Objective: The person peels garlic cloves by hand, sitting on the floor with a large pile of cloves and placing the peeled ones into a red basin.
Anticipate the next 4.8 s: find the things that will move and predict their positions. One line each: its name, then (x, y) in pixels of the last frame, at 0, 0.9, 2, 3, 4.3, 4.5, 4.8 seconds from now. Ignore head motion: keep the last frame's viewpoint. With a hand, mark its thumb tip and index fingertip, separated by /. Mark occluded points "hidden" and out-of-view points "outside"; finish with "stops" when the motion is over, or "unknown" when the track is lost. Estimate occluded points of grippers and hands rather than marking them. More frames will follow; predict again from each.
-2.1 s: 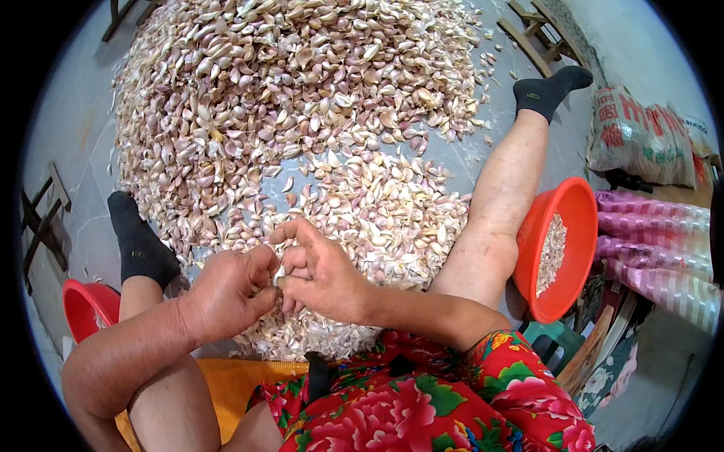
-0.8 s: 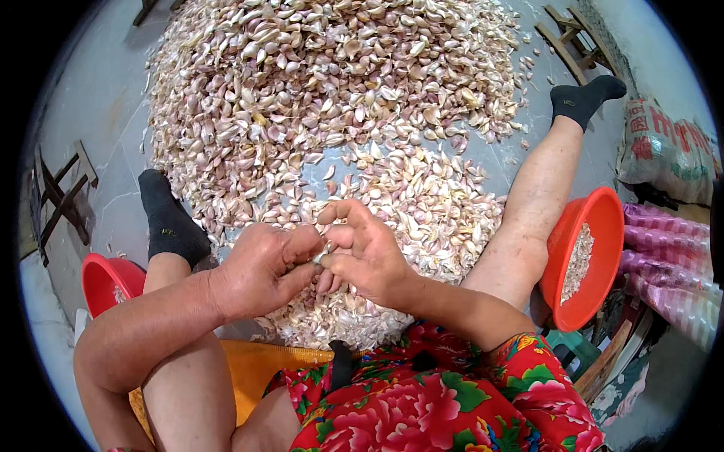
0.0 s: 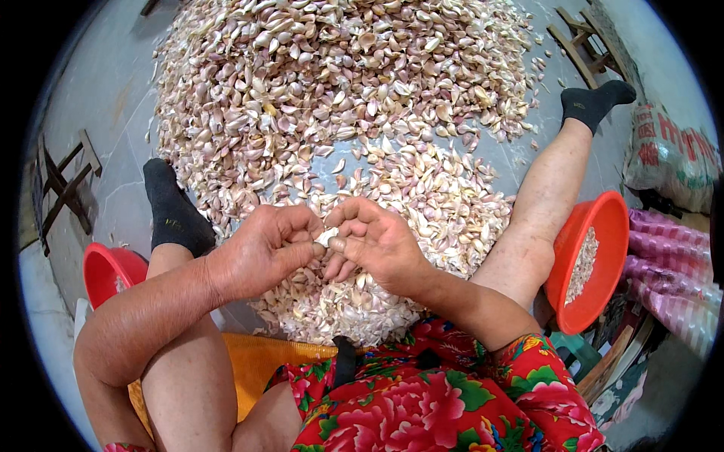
garlic clove: (327, 237) (340, 245) (355, 223) (342, 221) (334, 238) (329, 236) (331, 229)
left hand: (317, 251)/(312, 249) (317, 254)/(305, 260) (337, 230)/(338, 222) (329, 236)/(320, 234) (316, 256)/(307, 255) (323, 248)/(316, 251) (328, 219)/(324, 231)
right hand: (341, 246)/(328, 223) (351, 230)/(348, 228) (359, 226)/(354, 220) (346, 235)/(338, 239) (357, 233)/(357, 215) (346, 246)/(341, 237) (347, 242)/(339, 236)

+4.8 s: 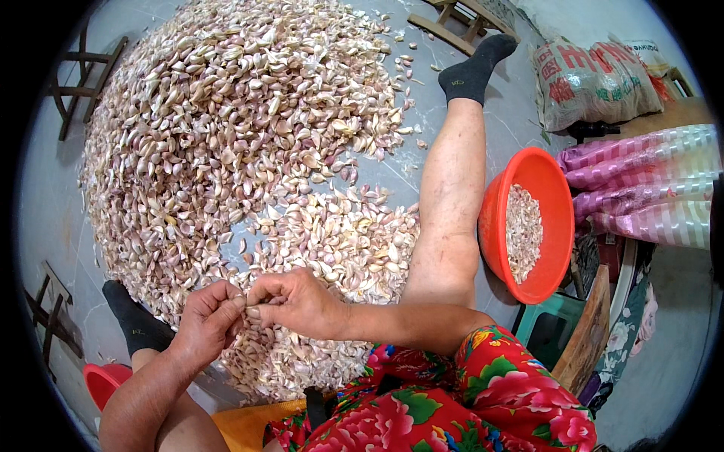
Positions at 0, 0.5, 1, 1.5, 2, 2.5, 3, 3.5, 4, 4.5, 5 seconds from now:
garlic clove: hidden hidden hidden (305, 140) (263, 310) (265, 314) (262, 313) (260, 308) (259, 300) (276, 330) hidden
left hand: (241, 298)/(242, 309) (217, 289)/(218, 301) (223, 303)/(219, 306) (231, 306)/(229, 312) (256, 322)/(254, 311) (262, 320)/(255, 320) (257, 314)/(256, 329) (253, 303)/(250, 332) (254, 307)/(249, 322) (270, 341)/(263, 347) (263, 326)/(259, 341)
right hand: (263, 312)/(255, 309) (288, 217)/(286, 188) (302, 180)/(303, 173) (307, 143)/(309, 138) (274, 318)/(269, 303) (273, 323)/(269, 313) (273, 317)/(263, 313) (265, 316)/(261, 310) (265, 308)/(259, 297) (284, 323)/(286, 312) (280, 235)/(280, 230)

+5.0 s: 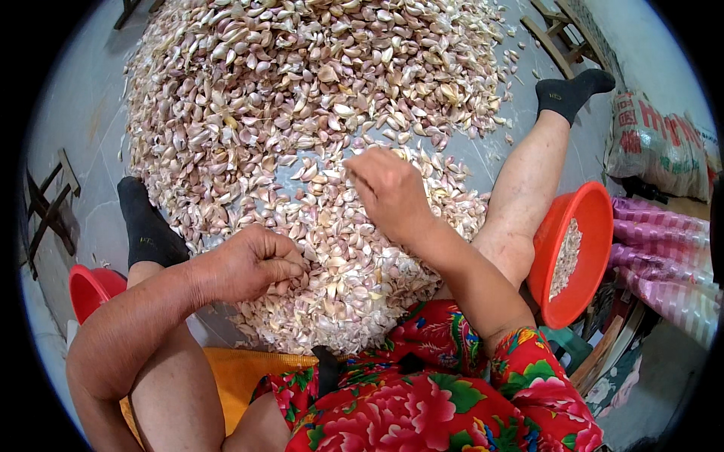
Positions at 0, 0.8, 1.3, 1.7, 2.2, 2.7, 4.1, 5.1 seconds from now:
garlic clove: hidden hidden (316, 217) (313, 231) (312, 247) (309, 235) (327, 218) hidden
left hand: (306, 270)/(295, 284) (287, 236)/(278, 247) (300, 241)/(292, 235) (308, 244)/(296, 239) (307, 245)/(300, 253) (300, 233)/(296, 246) (309, 271)/(304, 269) (285, 259)/(275, 272)
right hand: (354, 176)/(356, 171) (353, 188)/(353, 182) (324, 220)/(324, 213) (325, 232)/(320, 225) (316, 239)/(317, 256) (321, 229)/(310, 236) (334, 229)/(326, 214) (331, 232)/(334, 227)

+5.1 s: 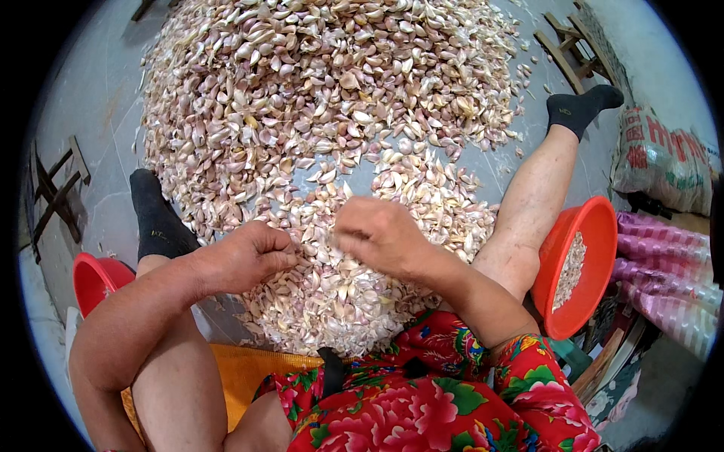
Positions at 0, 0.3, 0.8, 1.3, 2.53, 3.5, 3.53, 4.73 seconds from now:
garlic clove with thin stem: hidden hidden hidden hidden (323, 231) (312, 279) (309, 277) hidden
left hand: (297, 259)/(286, 272) (302, 250)/(266, 273) (291, 238)/(276, 248) (291, 249)/(287, 248) (319, 232)/(312, 245) (307, 265)/(291, 273) (308, 263)/(294, 273) (297, 238)/(283, 238)
right hand: (344, 236)/(347, 230) (359, 171)/(355, 164) (336, 158)/(338, 152) (337, 217)/(335, 207) (333, 230)/(330, 227) (323, 285)/(327, 277) (322, 284)/(325, 276) (337, 223)/(346, 229)

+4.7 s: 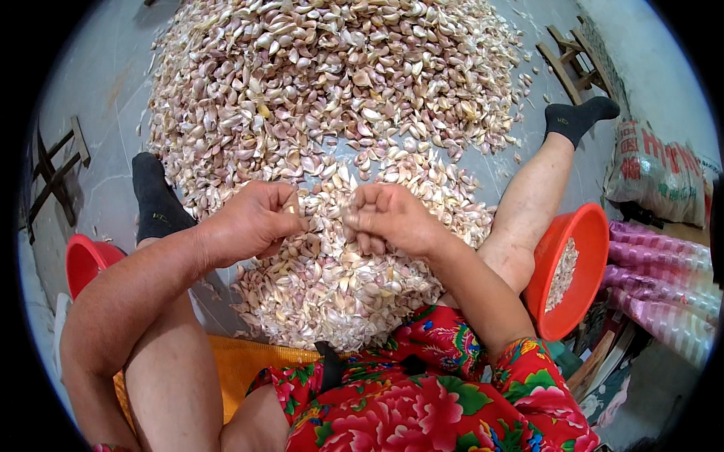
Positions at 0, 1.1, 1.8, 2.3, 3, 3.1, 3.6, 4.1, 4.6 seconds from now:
bunch of garlic stems and scraps: hidden hidden (220, 226) (194, 206) (264, 218) (251, 211) (240, 207) (169, 199) (115, 193)
left hand: (304, 227)/(291, 225) (306, 220)/(305, 233) (226, 218)/(246, 218) (198, 182)/(217, 198) (293, 181)/(299, 204) (278, 169)/(283, 193) (264, 177)/(253, 194) (286, 176)/(285, 183) (109, 164)/(119, 163)
right hand: (344, 214)/(352, 221) (339, 242)/(336, 231) (356, 203)/(347, 191) (348, 203)/(346, 195) (296, 198)/(292, 178) (301, 201)/(295, 179) (345, 205)/(343, 196) (297, 190)/(297, 180) (328, 200)/(328, 196)

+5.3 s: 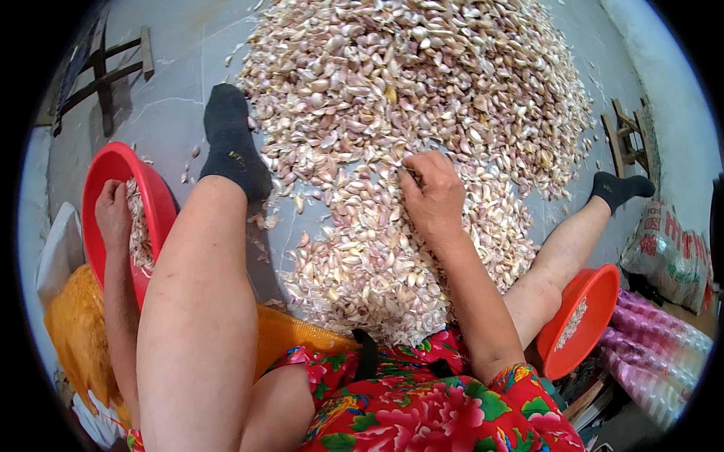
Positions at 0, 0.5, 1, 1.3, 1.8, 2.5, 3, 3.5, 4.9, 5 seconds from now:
garlic clove: hidden hidden hidden hidden hidden hidden hidden (377, 202) (324, 212) (324, 211)
left hand: (102, 188)/(101, 183) (103, 203)/(101, 197) (105, 206)/(103, 199) (109, 186)/(108, 174) (219, 130)/(231, 116) (281, 175)/(284, 174) (286, 168)/(283, 171) (286, 166)/(284, 169) (311, 218)/(313, 212) (312, 217)/(312, 212)
right hand: (408, 174)/(411, 167) (359, 197)/(356, 177) (381, 289)/(368, 257) (357, 251)/(361, 242) (339, 189)/(336, 181) (389, 198)/(390, 191) (399, 221)/(401, 216) (387, 206)/(386, 201) (331, 213)/(329, 210) (332, 211)/(329, 207)

